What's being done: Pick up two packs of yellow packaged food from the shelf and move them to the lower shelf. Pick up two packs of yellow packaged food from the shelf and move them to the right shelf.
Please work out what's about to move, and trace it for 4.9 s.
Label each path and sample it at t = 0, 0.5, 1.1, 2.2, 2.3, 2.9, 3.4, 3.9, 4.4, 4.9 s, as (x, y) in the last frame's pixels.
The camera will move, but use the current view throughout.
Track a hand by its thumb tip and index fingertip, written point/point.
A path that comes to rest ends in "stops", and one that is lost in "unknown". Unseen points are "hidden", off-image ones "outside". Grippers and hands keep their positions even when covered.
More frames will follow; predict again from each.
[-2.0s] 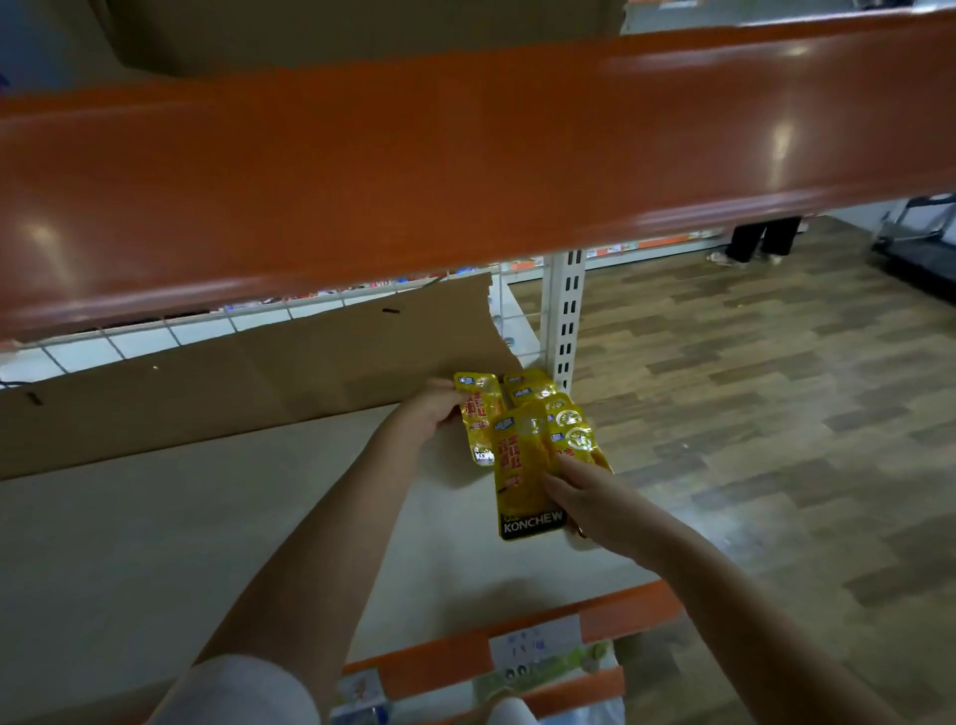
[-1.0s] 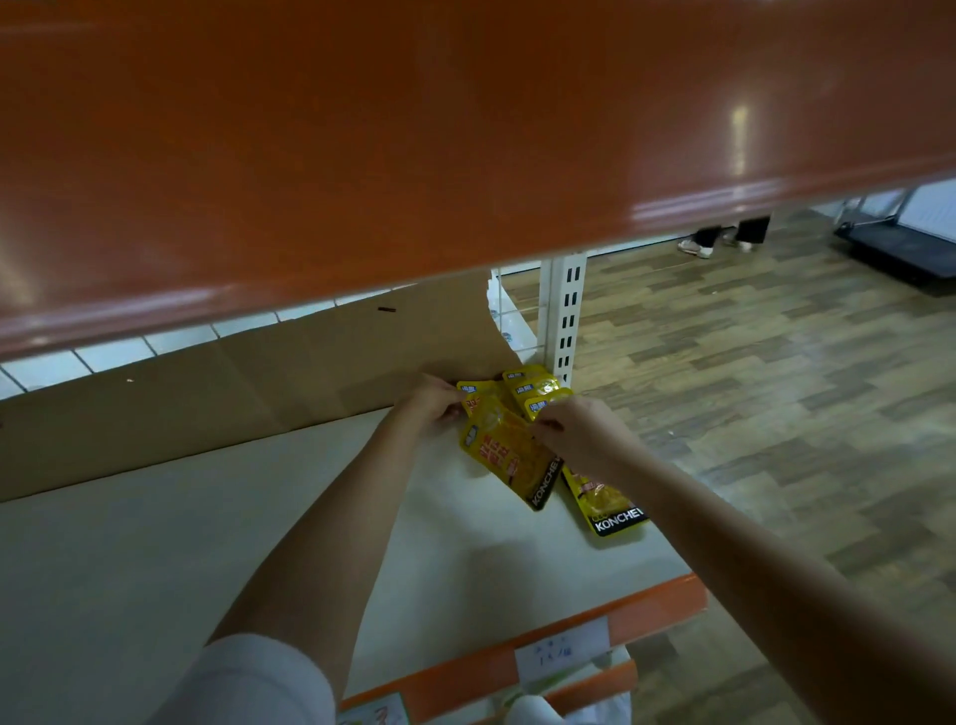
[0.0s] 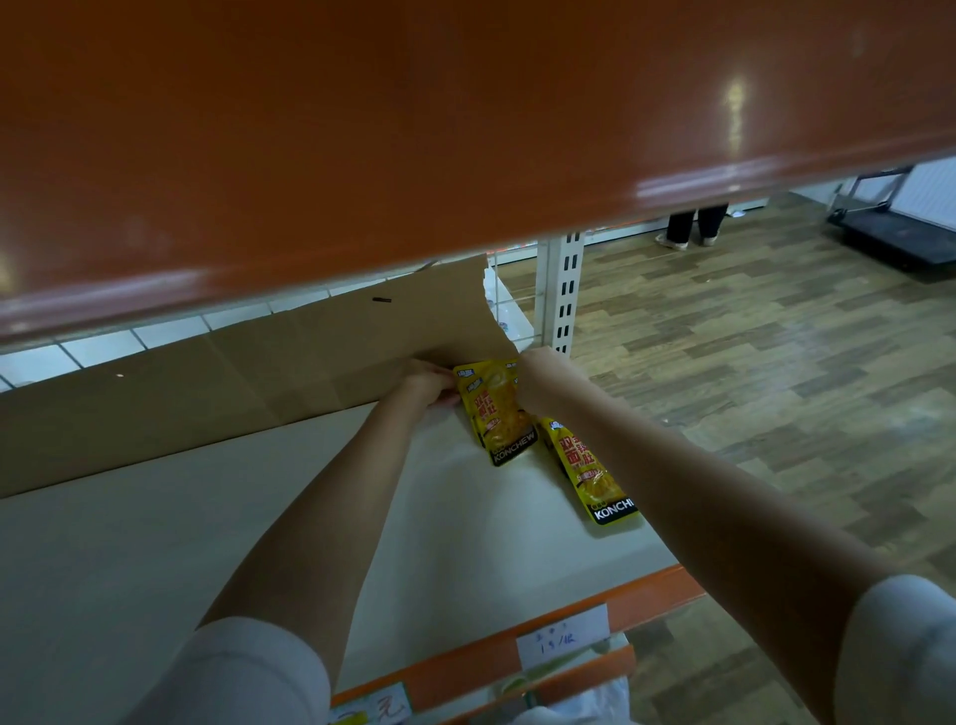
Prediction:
left hand: (458, 382)/(457, 382) (456, 379)/(454, 379) (420, 414)/(403, 388) unknown
right hand: (536, 383)/(527, 383) (532, 386)/(521, 385) (481, 391)/(468, 360) outside outside outside outside outside outside outside

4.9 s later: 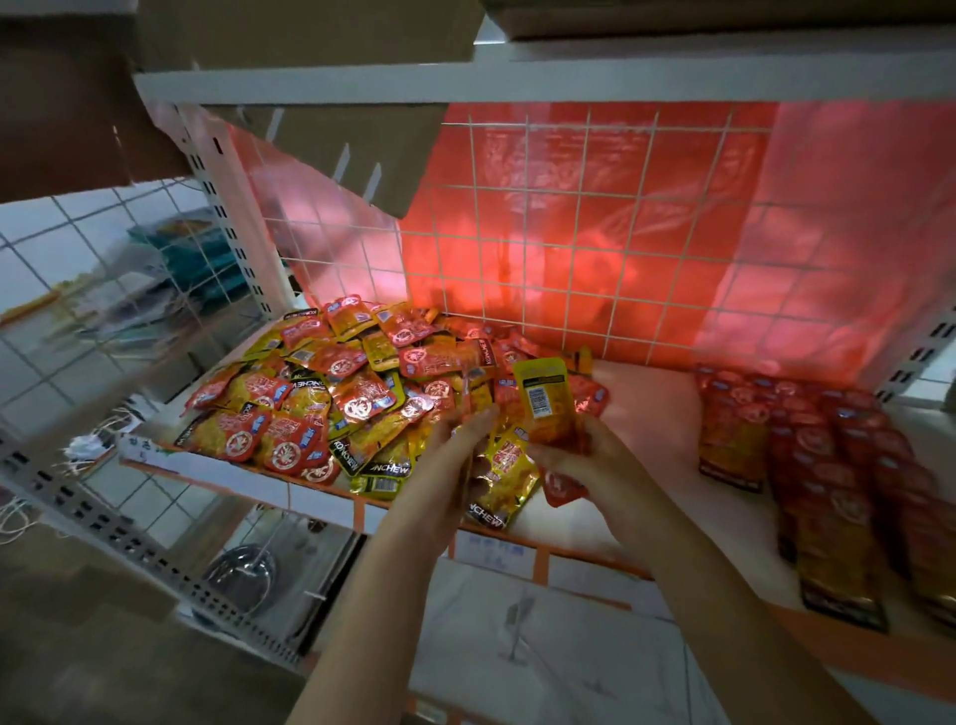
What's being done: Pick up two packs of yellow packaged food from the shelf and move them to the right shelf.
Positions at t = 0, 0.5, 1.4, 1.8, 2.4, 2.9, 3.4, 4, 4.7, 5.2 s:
red and yellow Konchew snack pack: (466, 433) (485, 457) (480, 443) (489, 443) (501, 448) (576, 440) (678, 457) (734, 460) (715, 449) (715, 443)
red and yellow Konchew snack pack: (550, 423) (574, 420) (601, 415) (589, 429) (587, 420) (663, 428) (795, 470) (853, 505) (763, 478) (754, 483)
left hand: (510, 408)/(492, 415) (479, 413)/(517, 415) (483, 408)/(509, 408) (491, 411)/(519, 415) (490, 396)/(517, 405) (559, 385)/(570, 398) (673, 405)/(673, 413) (743, 411)/(730, 415) (729, 416)/(730, 415) (725, 421)/(723, 414)
right hand: (523, 449)/(535, 412) (576, 413)/(541, 420) (617, 396)/(620, 390) (588, 420)/(587, 416) (582, 443)/(565, 420) (657, 469)/(642, 463) (794, 511)/(802, 539) (854, 555)/(871, 579) (771, 511)/(804, 540) (780, 500)/(787, 520)

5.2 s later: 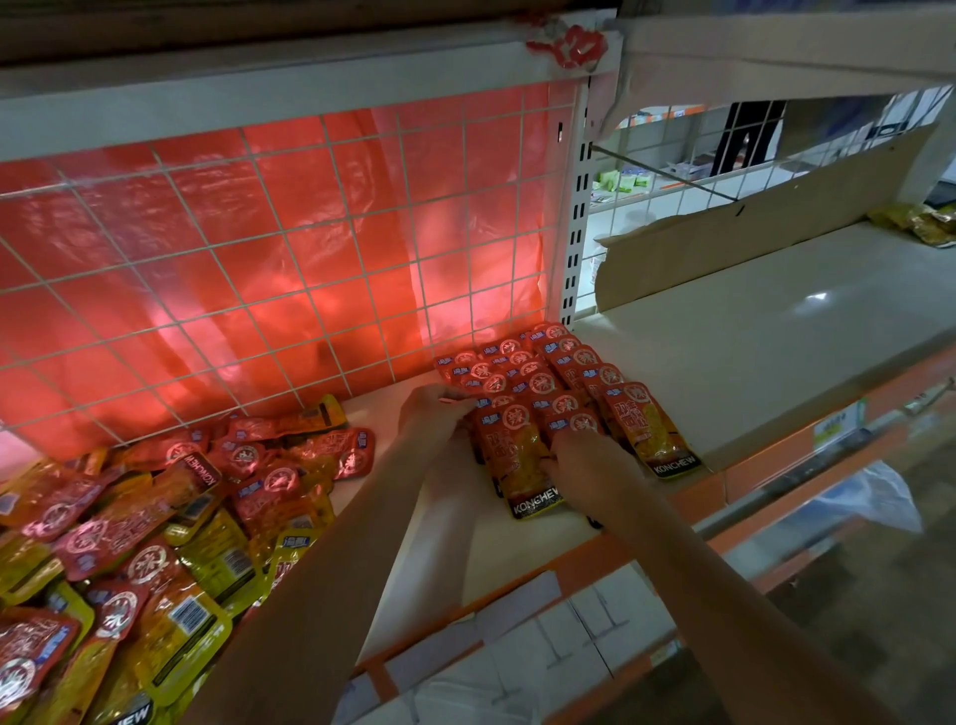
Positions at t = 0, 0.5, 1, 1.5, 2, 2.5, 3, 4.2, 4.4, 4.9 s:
red and yellow Konchew snack pack: (136, 516) (136, 516) (136, 516) (136, 516) (153, 498) (154, 502) (165, 489) (261, 565) (273, 555) (267, 558)
red and yellow Konchew snack pack: (335, 453) (335, 453) (335, 453) (335, 453) (335, 453) (329, 456) (344, 437) (369, 477) (388, 491) (346, 513)
left hand: (476, 403)/(471, 400) (472, 403)/(472, 401) (472, 424)/(465, 461) (435, 425)/(420, 436) (161, 517)/(126, 515) (153, 526)/(82, 517) (147, 519)/(124, 507) (231, 522)/(229, 528) (233, 519)/(243, 508) (225, 515)/(234, 499)
right hand: (541, 452)/(553, 463) (545, 454)/(551, 457) (537, 400)/(553, 404) (491, 385)/(501, 376) (327, 460)/(335, 428) (315, 489)/(296, 459) (371, 469)/(350, 429) (383, 483)/(377, 470) (383, 458)/(363, 466) (353, 528)/(332, 526)

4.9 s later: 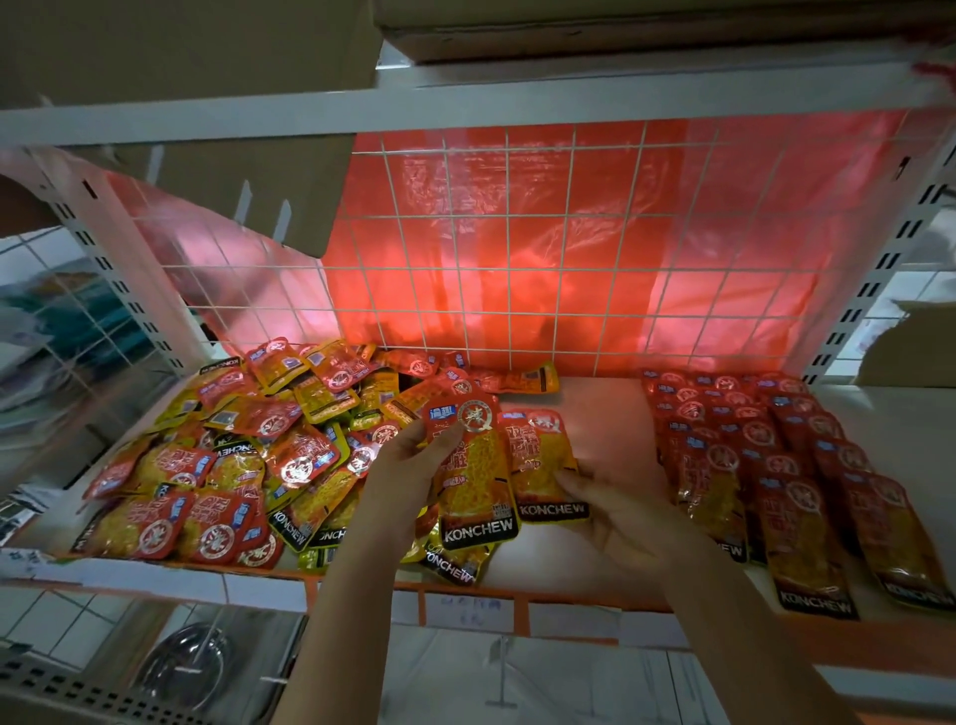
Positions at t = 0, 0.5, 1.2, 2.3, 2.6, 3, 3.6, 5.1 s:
red and yellow Konchew snack pack: (474, 469) (473, 460) (476, 465) (648, 501) (644, 496) (648, 497) (634, 465) (632, 404)
red and yellow Konchew snack pack: (541, 465) (546, 460) (563, 477) (728, 528) (725, 529) (728, 528) (737, 524) (737, 524)
left hand: (463, 422)/(469, 414) (453, 410)/(470, 417) (462, 405)/(475, 411) (639, 444)/(645, 460) (631, 443)/(638, 453) (636, 443)/(643, 455) (623, 420)/(616, 429) (620, 370)/(606, 383)
right hand: (544, 480)/(528, 469) (550, 508)/(539, 489) (566, 519)/(557, 511) (727, 560)/(742, 577) (728, 558)/(753, 583) (727, 557)/(771, 581) (761, 478)/(781, 465) (679, 379)/(672, 356)

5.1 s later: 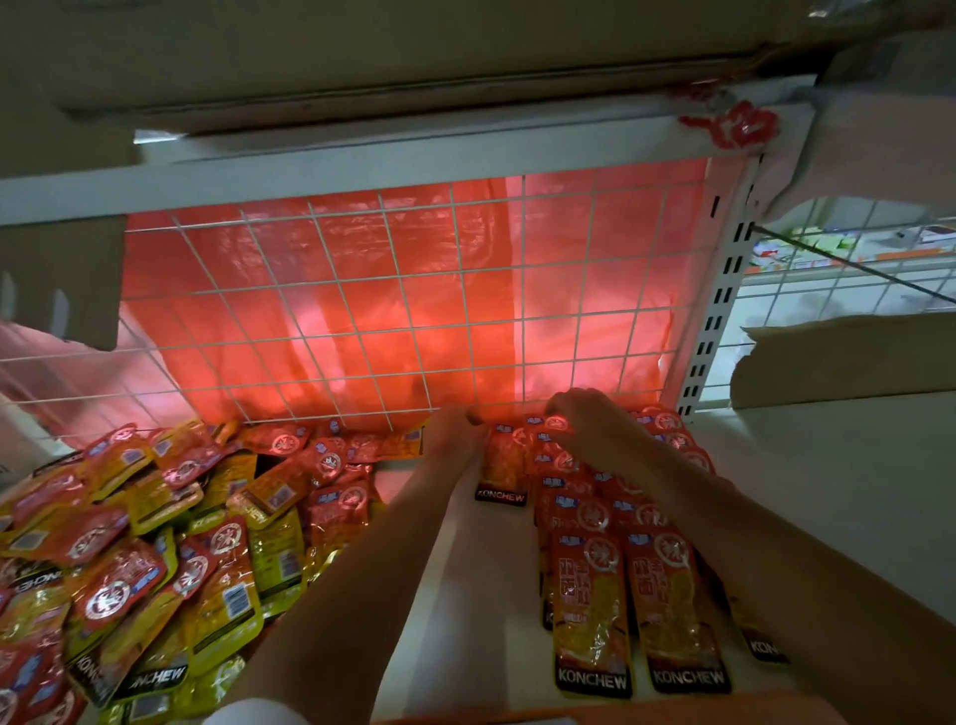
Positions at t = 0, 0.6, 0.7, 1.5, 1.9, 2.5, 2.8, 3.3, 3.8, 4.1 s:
red and yellow Konchew snack pack: (278, 489) (278, 489) (278, 489) (292, 475) (299, 468) (284, 513) (285, 522) (300, 559) (326, 561) (351, 560)
red and yellow Konchew snack pack: (388, 445) (388, 445) (388, 445) (381, 437) (377, 433) (392, 479) (386, 523) (390, 558) (407, 557) (460, 543)
left hand: (494, 425)/(487, 437) (502, 454)/(501, 444) (502, 454)/(501, 445) (307, 483)/(307, 446) (304, 482)/(309, 450) (299, 490)/(300, 474) (261, 463)/(301, 470) (306, 485)/(325, 509) (324, 490)/(348, 506) (356, 493)/(366, 513)
right hand: (550, 430)/(546, 404) (525, 428)/(523, 404) (522, 426)/(520, 403) unknown

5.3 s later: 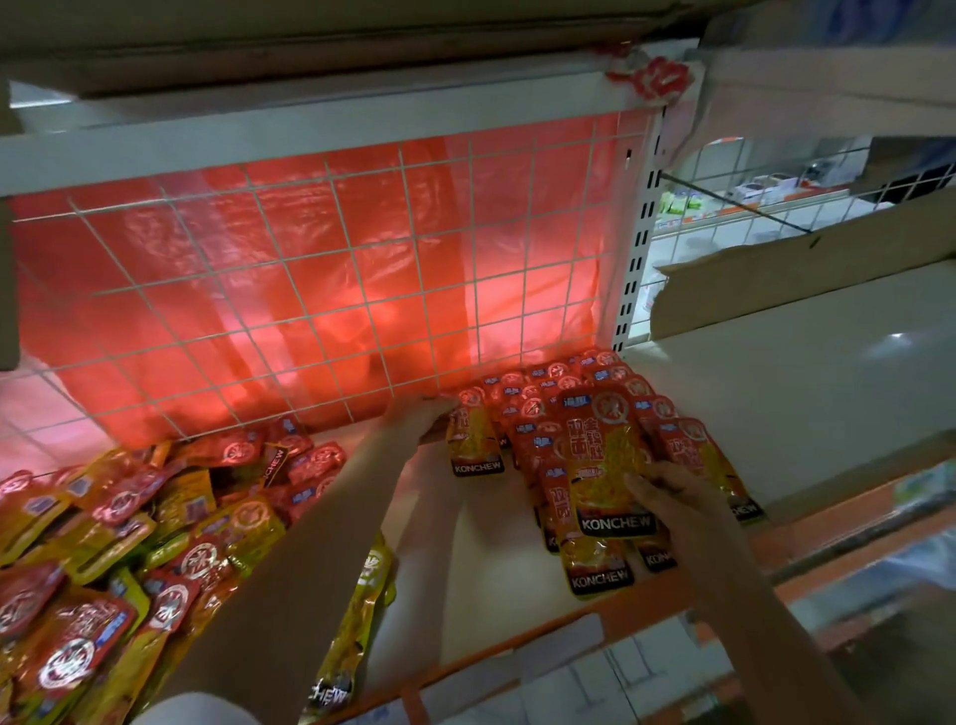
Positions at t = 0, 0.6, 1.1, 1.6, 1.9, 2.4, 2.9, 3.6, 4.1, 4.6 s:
red and yellow Konchew snack pack: (472, 432) (484, 434) (483, 430) (468, 430) (467, 430) (470, 401) (470, 401) (470, 401) hidden hidden
red and yellow Konchew snack pack: (605, 460) (602, 469) (562, 470) (499, 444) (494, 442) (479, 468) (480, 470) (488, 458) stops
left hand: (459, 403)/(457, 401) (460, 403)/(463, 405) (463, 402)/(454, 407) (457, 409)/(457, 408) (458, 411)/(460, 412) (455, 409)/(455, 411) (450, 413)/(452, 413) (435, 392)/(433, 398) (278, 504)/(230, 491) (249, 581)/(174, 600)
right hand: (622, 478)/(616, 489) (620, 484)/(610, 492) (581, 474)/(576, 477) (513, 436)/(523, 443) (518, 427)/(526, 415) (511, 411)/(517, 411) (489, 434)/(506, 415) (480, 410)/(487, 393) (346, 486)/(350, 455) (284, 542)/(334, 476)

